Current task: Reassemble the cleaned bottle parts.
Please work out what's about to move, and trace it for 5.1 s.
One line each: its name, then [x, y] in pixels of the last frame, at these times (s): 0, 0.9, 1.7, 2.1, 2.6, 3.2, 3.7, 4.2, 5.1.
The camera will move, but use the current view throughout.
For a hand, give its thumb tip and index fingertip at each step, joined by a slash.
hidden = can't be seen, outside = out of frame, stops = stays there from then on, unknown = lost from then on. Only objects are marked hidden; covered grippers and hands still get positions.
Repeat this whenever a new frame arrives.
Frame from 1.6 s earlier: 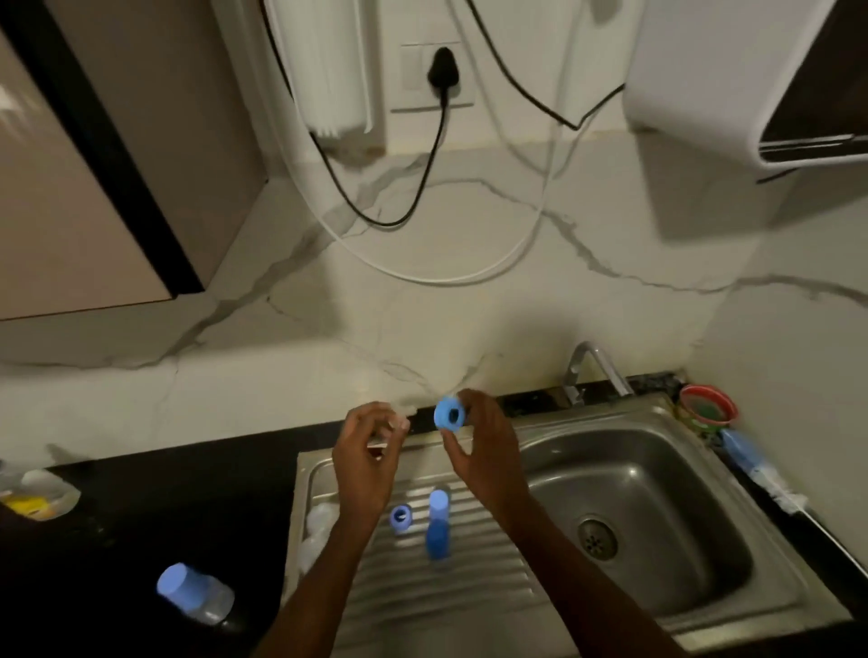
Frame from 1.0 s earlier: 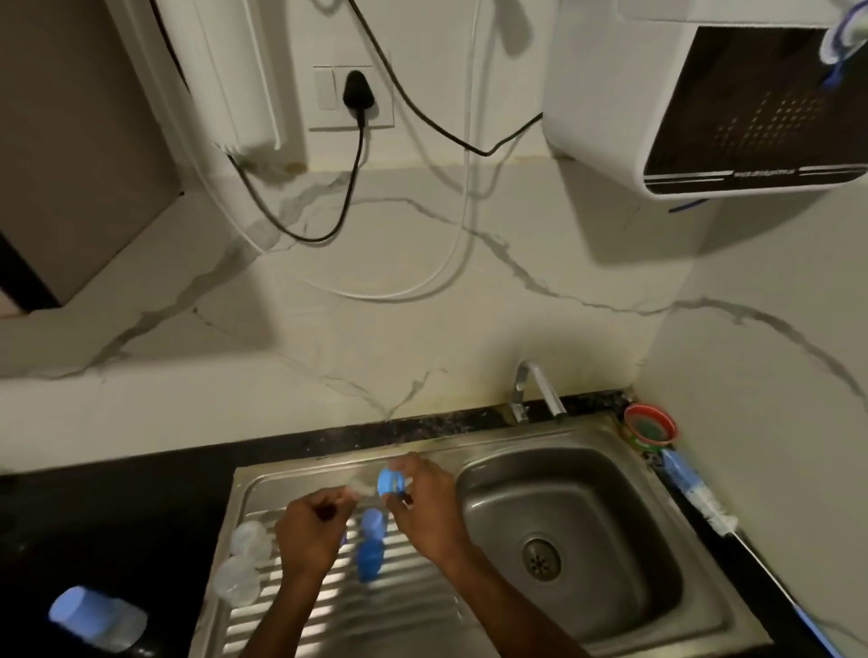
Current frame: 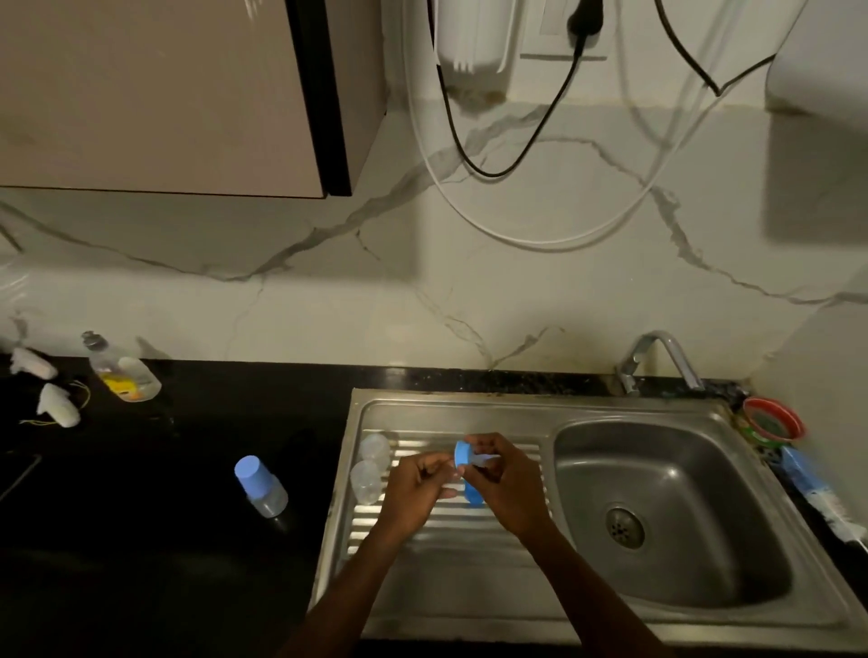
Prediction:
sky-blue screw ring: [462, 454] [458, 455] [449, 455] [415, 461] [445, 459] [458, 461] [461, 459] [461, 468] [463, 451]
clear silicone nipple: [457, 463] [470, 463] [465, 463] [489, 450] [479, 472] [473, 474] [472, 469] [461, 468] [470, 455]
left hand: [452, 463]/[460, 461] [462, 461]/[458, 480] [453, 460]/[453, 475] [415, 461]/[415, 483] [438, 455]/[443, 440] [471, 469]/[456, 438] [470, 470]/[456, 443] [467, 476]/[457, 454] [468, 459]/[464, 442]
right hand: [458, 468]/[468, 446] [474, 469]/[471, 468] [474, 465]/[473, 468] [498, 447]/[497, 458] [470, 476]/[474, 469] [469, 468]/[467, 456] [459, 454]/[463, 451] [464, 467]/[460, 461] [468, 455]/[470, 448]

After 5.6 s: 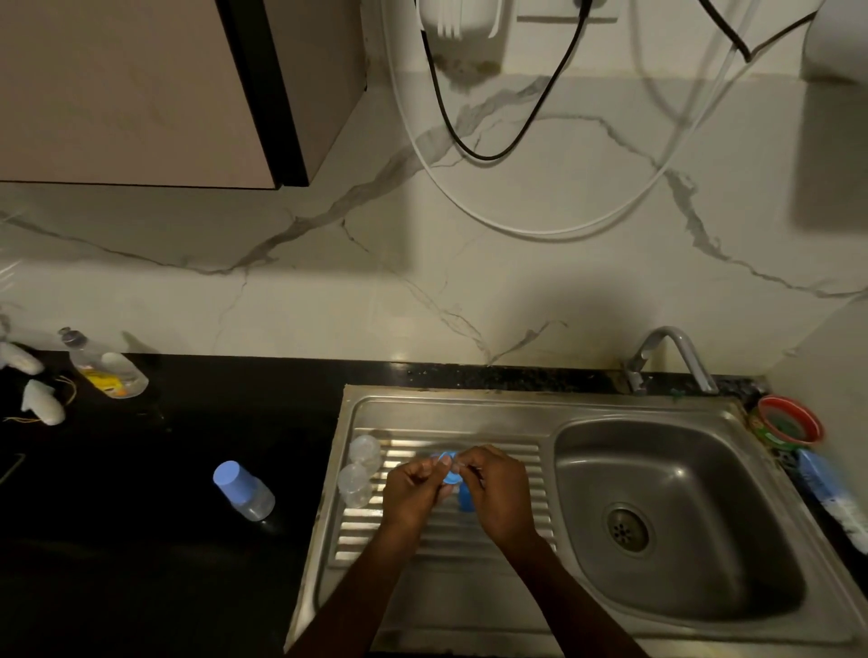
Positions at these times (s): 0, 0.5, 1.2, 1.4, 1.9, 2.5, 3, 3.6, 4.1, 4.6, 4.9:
sky-blue screw ring: [452, 471] [451, 463] [450, 466] [452, 469] [456, 462] [480, 474] [511, 376] [509, 444] [524, 461] [510, 469] [506, 469]
clear silicone nipple: [454, 468] [457, 465] [455, 467] [458, 469] [466, 469] [489, 477] [528, 381] hidden hidden [529, 472] [524, 470]
clear baby bottle body: [354, 484] [354, 484] [354, 484] [354, 484] [354, 484] [359, 486] [422, 376] [436, 449] [438, 456] [470, 468] [472, 458]
left hand: [447, 462]/[451, 469] [453, 463]/[461, 470] [456, 467]/[458, 474] [457, 467]/[459, 478] [453, 461]/[455, 463] [376, 495]/[344, 468] [437, 396]/[411, 358] [448, 457]/[434, 419] [449, 462]/[432, 429] [458, 454]/[453, 443] [463, 459]/[460, 429]
right hand: [460, 464]/[454, 464] [468, 460]/[469, 462] [462, 482]/[449, 467] [456, 482]/[449, 470] [452, 472]/[453, 451] [476, 478]/[478, 454] [503, 391]/[521, 361] [508, 448]/[508, 427] [518, 461]/[520, 444] [509, 480]/[511, 453] [512, 451]/[498, 462]

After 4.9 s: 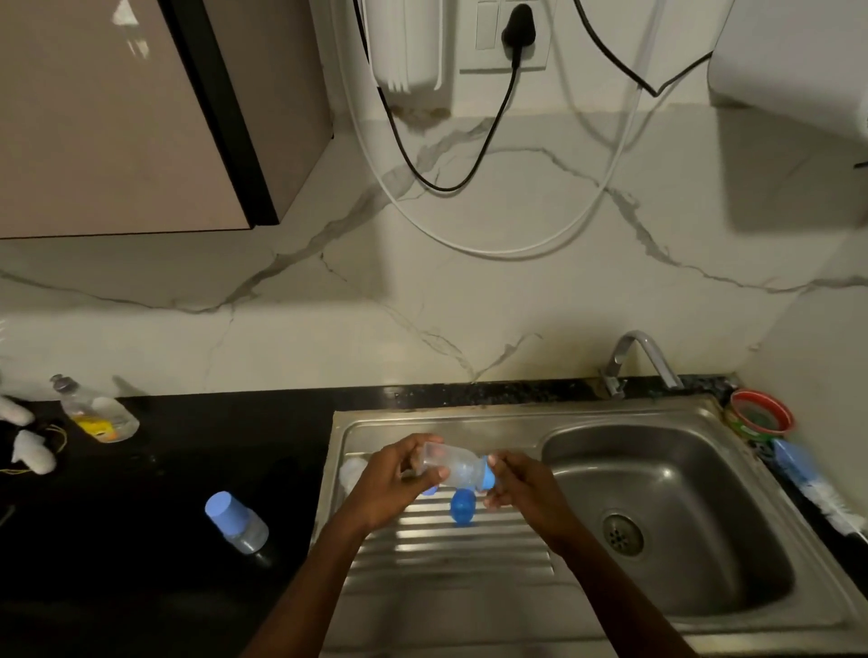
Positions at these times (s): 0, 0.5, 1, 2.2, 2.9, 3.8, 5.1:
sky-blue screw ring: [487, 475] [479, 469] [470, 459] [416, 457] [428, 440] [456, 450] hidden
clear silicone nipple: [504, 474] [496, 472] [484, 460] hidden hidden hidden hidden
clear baby bottle body: [450, 464] [443, 460] [433, 453] [390, 448] [406, 438] [423, 452] [319, 472]
dark blue bottle cap: [462, 507] [462, 507] [462, 507] [484, 457] [501, 408] [472, 450] [302, 452]
left hand: [444, 468]/[440, 440] [436, 466]/[433, 436] [426, 456]/[423, 430] [407, 457]/[391, 424] [417, 448]/[396, 418] [416, 458]/[409, 438] [320, 461]/[299, 439]
right hand: [491, 456]/[479, 469] [485, 443]/[473, 475] [477, 436]/[467, 478] [475, 459]/[492, 439] [498, 428]/[507, 405] [476, 452]/[476, 436] [347, 466]/[352, 436]

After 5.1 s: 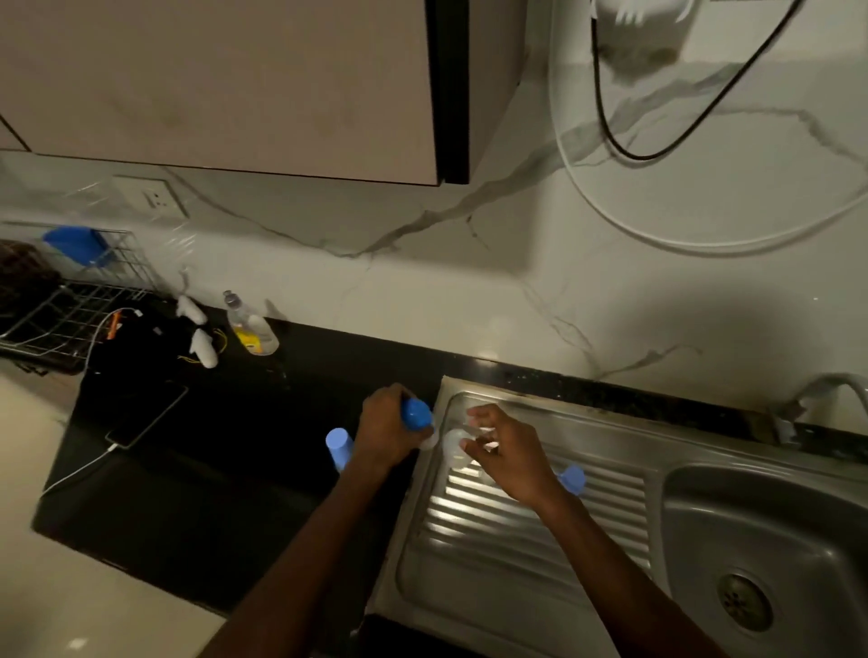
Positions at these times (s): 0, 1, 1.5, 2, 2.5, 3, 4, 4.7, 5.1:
clear baby bottle body: [426, 436] [378, 435] stops
dark blue bottle cap: [416, 414] [381, 413] [365, 412] stops
periwinkle screw ring: hidden [527, 461] [537, 461] [548, 461] [584, 455] [617, 516] [594, 534] [572, 529] [578, 513]
clear silicone nipple: hidden [488, 466] [499, 455] [511, 443] [520, 428] [549, 507] [577, 534] [585, 537] [592, 521]
left hand: [432, 427]/[415, 401] [394, 416]/[373, 387] [492, 493]/[494, 473] [521, 457]/[516, 443] [540, 438]/[526, 443] [546, 488]/[552, 504] [576, 525]/[586, 533] [578, 524]/[565, 540] [586, 511]/[579, 512]
right hand: [461, 442]/[469, 413] [520, 462]/[519, 463] [519, 483]/[522, 471] [535, 469]/[543, 459] [578, 473]/[579, 448] [610, 523]/[607, 488] [590, 552]/[599, 514] [586, 534]/[582, 529] [597, 523]/[591, 516]

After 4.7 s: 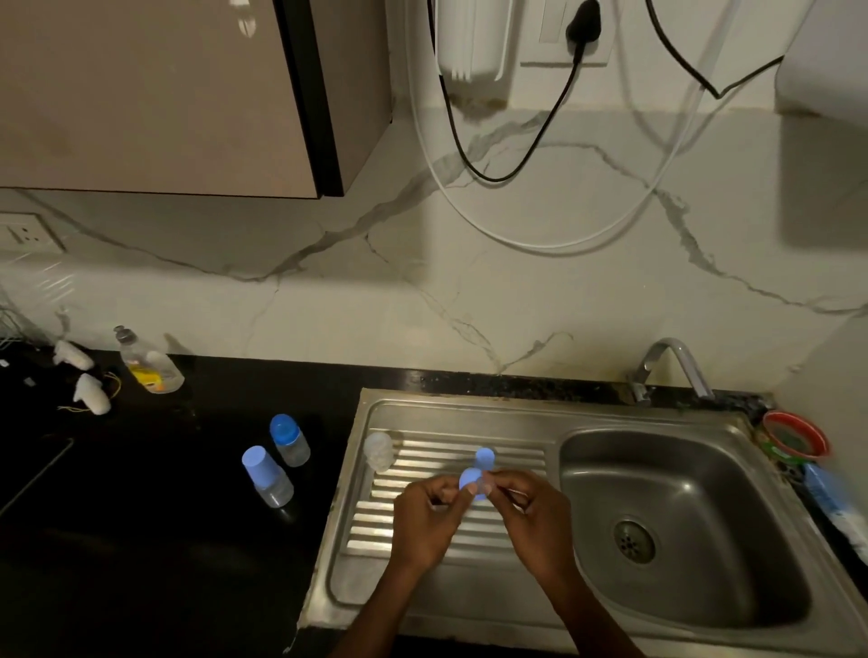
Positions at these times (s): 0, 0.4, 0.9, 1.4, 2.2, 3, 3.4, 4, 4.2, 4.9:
periwinkle screw ring: [472, 483] [475, 469] [476, 436] [501, 468] [532, 378] [503, 504] [517, 508] [519, 506] [514, 503] [493, 475]
clear silicone nipple: [481, 486] [487, 472] [489, 439] [510, 420] [550, 382] [525, 509] [541, 515] [544, 512] [537, 507] [515, 477]
clear baby bottle body: [378, 452] [378, 452] [378, 452] [388, 451] [448, 393] [460, 498] [473, 500] [476, 499] [471, 494] [452, 472]
left hand: [477, 479]/[471, 498] [484, 468]/[480, 472] [460, 444]/[460, 443] [399, 456]/[398, 430] [461, 407]/[445, 377] [471, 495]/[468, 480] [492, 511]/[484, 480] [494, 505]/[488, 476] [489, 500]/[485, 474] [472, 486]/[464, 453]
right hand: [486, 487]/[481, 483] [494, 476]/[488, 472] [483, 447]/[479, 422] [499, 468]/[493, 449] [534, 388]/[543, 361] [505, 515]/[504, 486] [531, 472]/[518, 512] [544, 470]/[530, 513] [521, 486]/[518, 503] [494, 475]/[491, 488]

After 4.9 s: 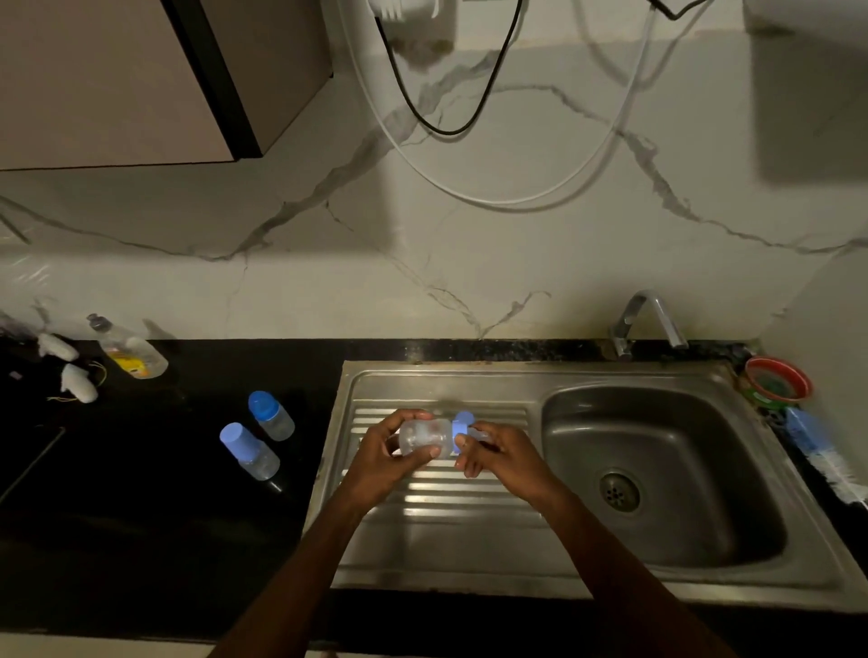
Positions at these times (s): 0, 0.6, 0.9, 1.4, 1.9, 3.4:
periwinkle screw ring: [458, 437] [406, 438] [402, 437] [417, 415] [435, 390] [412, 451]
clear silicone nipple: [477, 437] hidden hidden hidden [453, 386] hidden
clear baby bottle body: [425, 437] [387, 429] [388, 423] [391, 395] [400, 393] [422, 470]
periwinkle bottle cap: [464, 419] [460, 421] [460, 432] [499, 396] [496, 391] [404, 430]
left hand: [438, 448]/[430, 417] [403, 444]/[394, 414] [406, 438]/[392, 403] [399, 399]/[402, 373] [410, 395]/[397, 376] [427, 474]/[411, 446]
right hand: [459, 436]/[458, 449] [455, 421]/[456, 391] [463, 431]/[455, 421] [506, 396]/[500, 380] [504, 398]/[508, 380] [410, 440]/[411, 410]

